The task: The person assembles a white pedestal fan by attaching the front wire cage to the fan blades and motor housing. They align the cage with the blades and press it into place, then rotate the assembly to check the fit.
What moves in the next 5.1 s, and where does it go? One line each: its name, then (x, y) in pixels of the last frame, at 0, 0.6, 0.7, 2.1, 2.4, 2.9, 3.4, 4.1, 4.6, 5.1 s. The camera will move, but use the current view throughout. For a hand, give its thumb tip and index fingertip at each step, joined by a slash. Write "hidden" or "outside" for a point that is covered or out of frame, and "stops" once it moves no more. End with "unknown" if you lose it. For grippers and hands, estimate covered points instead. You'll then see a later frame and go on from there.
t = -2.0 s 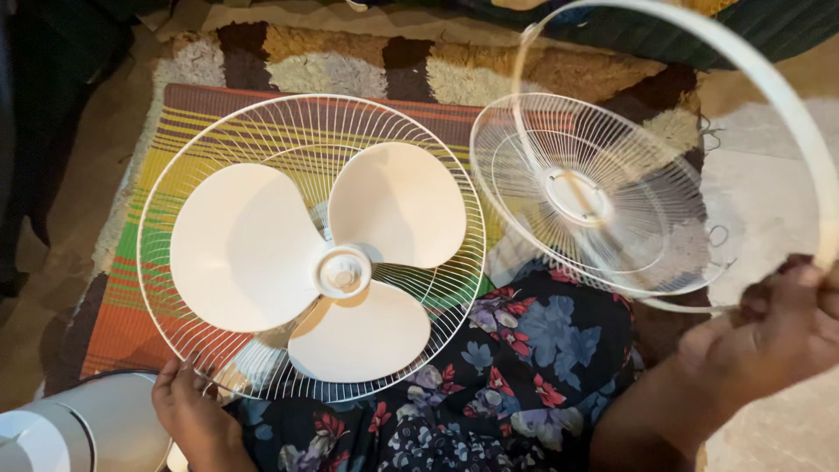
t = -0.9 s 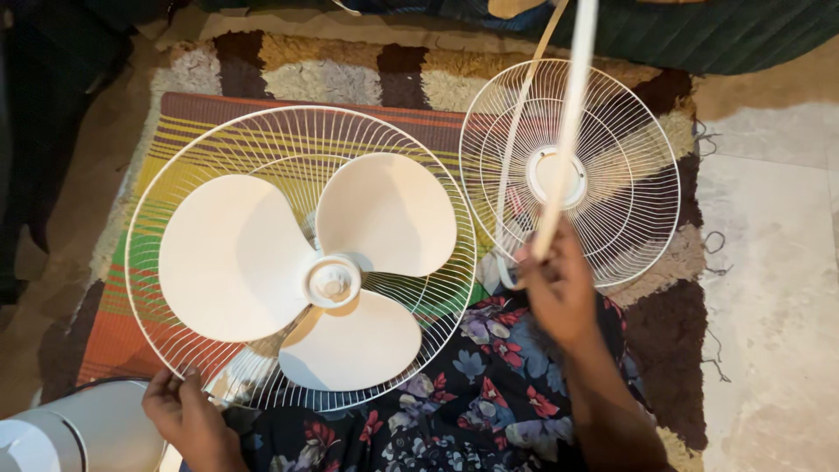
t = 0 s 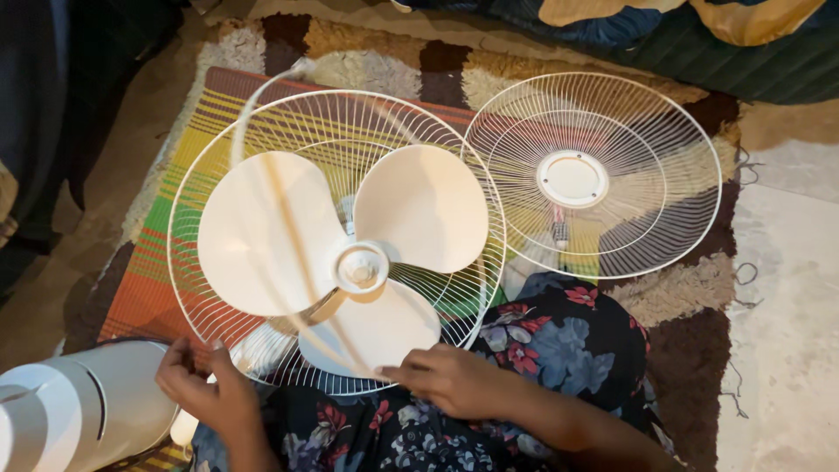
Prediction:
white plastic rim ring: (357, 223) (321, 286) (324, 291) (350, 235) (350, 240) (332, 259) (331, 263) (352, 228) (356, 241) (346, 242)
white fan with blades and rear cage: (357, 262) (357, 262) (357, 262) (351, 255) (349, 258) (351, 256) (369, 246) (352, 259) (350, 261) (345, 258)
left hand: (219, 347)/(189, 343) (185, 350)/(209, 323) (187, 350)/(203, 324) (219, 349)/(199, 339) (223, 352)/(182, 336) (217, 356)/(180, 330) (215, 359)/(186, 333) (234, 346)/(200, 323) (221, 362)/(189, 341) (176, 252)/(153, 235)
right hand: (420, 388)/(381, 374) (410, 414)/(370, 416) (410, 414)/(370, 418) (420, 395)/(383, 390) (416, 402)/(394, 390) (449, 264)/(444, 244) (495, 178)/(476, 177) (507, 195)/(507, 184) (522, 204)/(522, 195) (510, 214)/(509, 204)

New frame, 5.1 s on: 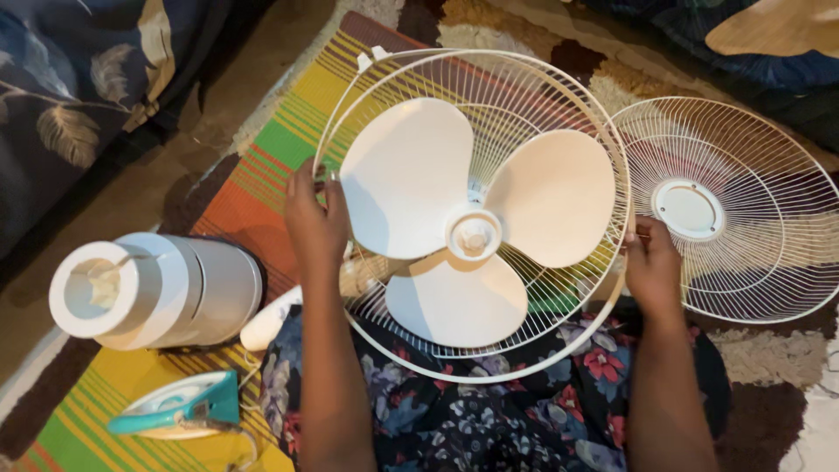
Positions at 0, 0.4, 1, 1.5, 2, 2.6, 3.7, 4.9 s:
white plastic rim ring: (472, 216) (471, 206) (474, 201) (482, 200) (481, 201) (488, 200) (482, 200) (480, 202)
left hand: (331, 180)/(315, 159) (322, 186)/(322, 168) (324, 192)/(320, 164) (324, 189)/(322, 168) (325, 185)/(325, 169) (325, 187)/(324, 171) (325, 189)/(323, 170) (323, 184)/(323, 178)
right hand: (632, 234)/(632, 225) (628, 168)/(653, 143) (413, 79)/(406, 66) (424, 83)/(414, 67) (427, 85)/(417, 72) (425, 83)/(418, 73) (424, 82)/(416, 68) (427, 81)/(420, 74)

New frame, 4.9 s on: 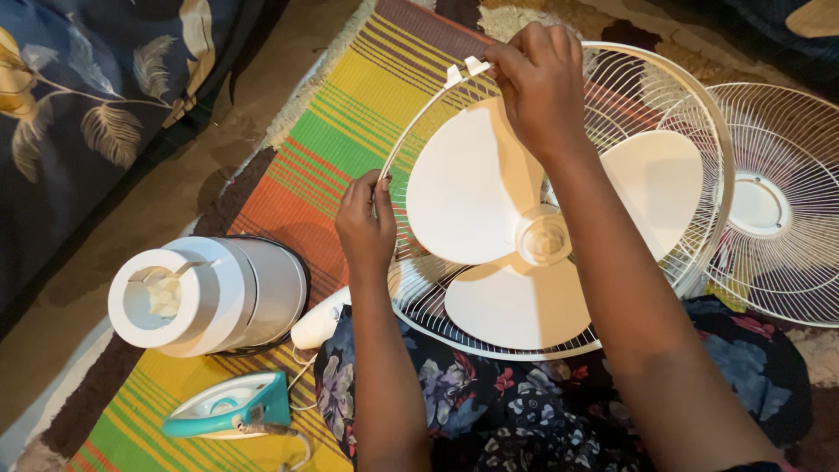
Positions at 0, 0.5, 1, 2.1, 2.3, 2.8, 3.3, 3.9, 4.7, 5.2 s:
white plastic rim ring: (556, 201) (557, 198) (553, 202) (549, 210) (549, 211) (541, 209) (537, 208) (527, 201) (527, 183) (525, 180)
left hand: (383, 181)/(383, 175) (388, 185)/(384, 180) (384, 189)/(383, 180) (381, 194)/(380, 184) (382, 195)/(382, 186) (383, 197)/(382, 186) (378, 196)/(377, 186) (371, 196)/(376, 184) (373, 191)/(375, 195) (372, 188)/(374, 193)
right hand: (500, 69)/(495, 61) (503, 66)/(496, 58) (504, 77)/(506, 59) (617, 62)/(596, 35) (629, 63)/(615, 33) (675, 89)/(675, 72) (706, 141)/(708, 128) (702, 208)/(696, 193) (694, 209)/(687, 193) (695, 209)/(682, 196)

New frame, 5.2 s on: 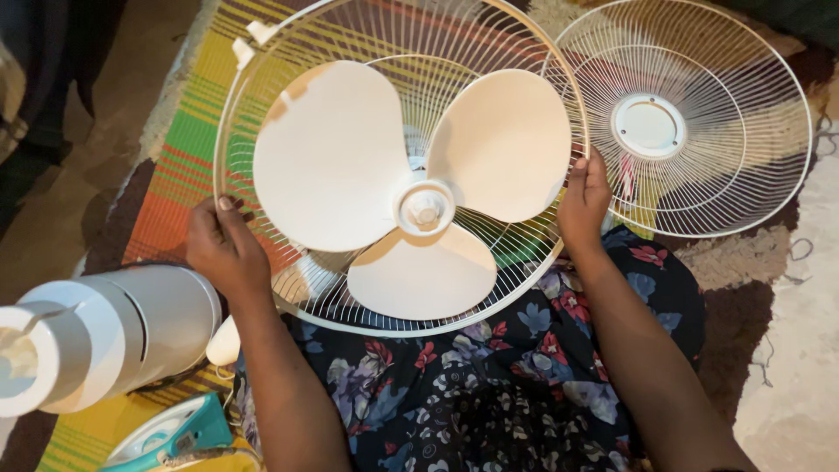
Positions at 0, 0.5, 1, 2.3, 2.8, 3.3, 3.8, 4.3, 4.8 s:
white plastic rim ring: (401, 157) (406, 154) (407, 154) (407, 143) (400, 131) (401, 141) (402, 146) (402, 153) (410, 159)
white fan with blades and rear cage: (423, 205) (421, 198) (422, 198) (425, 189) (421, 161) (423, 175) (427, 189) (427, 195) (429, 188)
left hand: (223, 199)/(230, 203) (220, 198)/(224, 186) (219, 195)/(222, 180) (237, 232)/(254, 228) (237, 218)/(256, 214) (238, 217)/(259, 219) (242, 218)/(261, 217) (243, 225)/(264, 225) (243, 220)/(257, 218)
right hand: (581, 158)/(570, 145) (577, 153)/(569, 138) (579, 152)/(574, 135) (581, 143)/(570, 130) (584, 102)/(573, 91) (581, 128)/(579, 108) (581, 165)/(583, 138) (581, 166)/(583, 140) (587, 152)/(587, 130)

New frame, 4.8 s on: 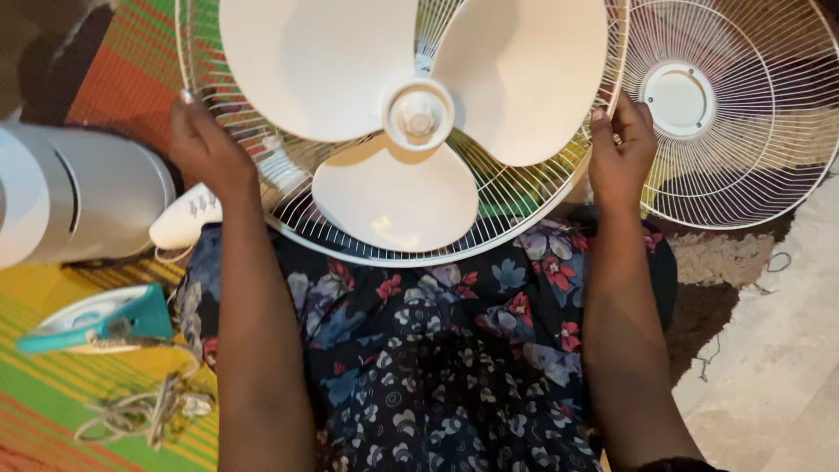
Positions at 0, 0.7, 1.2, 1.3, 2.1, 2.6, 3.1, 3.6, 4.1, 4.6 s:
white plastic rim ring: (402, 72) (435, 76) (410, 17) outside (404, 10) (409, 9) (409, 2) outside stops
white fan with blades and rear cage: (417, 113) (439, 100) (413, 1) outside outside outside outside outside (396, 3) (401, 7)
left hand: (189, 97)/(208, 100) (277, 182)/(250, 162) (249, 126)/(208, 93) (244, 120)/(204, 87) (250, 134)/(207, 102) (249, 136)/(208, 102) (238, 136)/(210, 118) (240, 131)/(216, 133) (228, 125)/(217, 130) (208, 127)/(217, 136)
right hand: (598, 114)/(604, 88) (556, 195)/(604, 155) (583, 99)/(622, 56) (584, 88)/(621, 46) (581, 99)/(603, 65) (611, 89)/(601, 64) (608, 72)/(620, 45) (593, 69)/(616, 41) (581, 79)/(608, 41) (582, 85)/(606, 51)

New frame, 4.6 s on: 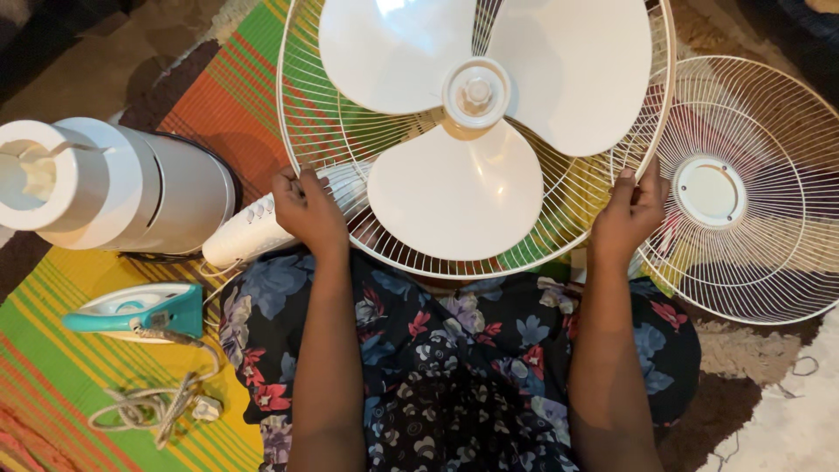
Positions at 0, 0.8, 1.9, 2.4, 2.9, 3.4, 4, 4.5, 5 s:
white plastic rim ring: (476, 87) (478, 83) (481, 100) (489, 100) (484, 95) (476, 97) (470, 106) stops
white fan with blades and rear cage: (476, 94) (477, 96) (479, 97) (483, 95) (475, 95) (470, 103) (468, 108) (464, 116) (472, 114)
left hand: (304, 166)/(308, 174) (305, 168)/(309, 174) (318, 170)/(313, 173) (332, 168)/(317, 174) (318, 172)/(311, 179) (321, 177)/(301, 160) (316, 181)/(290, 159) (314, 187)/(301, 176) (327, 188)/(300, 167)
right hand: (627, 172)/(650, 147) (629, 173)/(651, 150) (615, 188)/(646, 164) (643, 181)/(653, 156) (656, 168)/(655, 148) (642, 168)/(655, 148) (617, 183)/(644, 151) (624, 177)/(647, 147) (630, 181)/(647, 153)

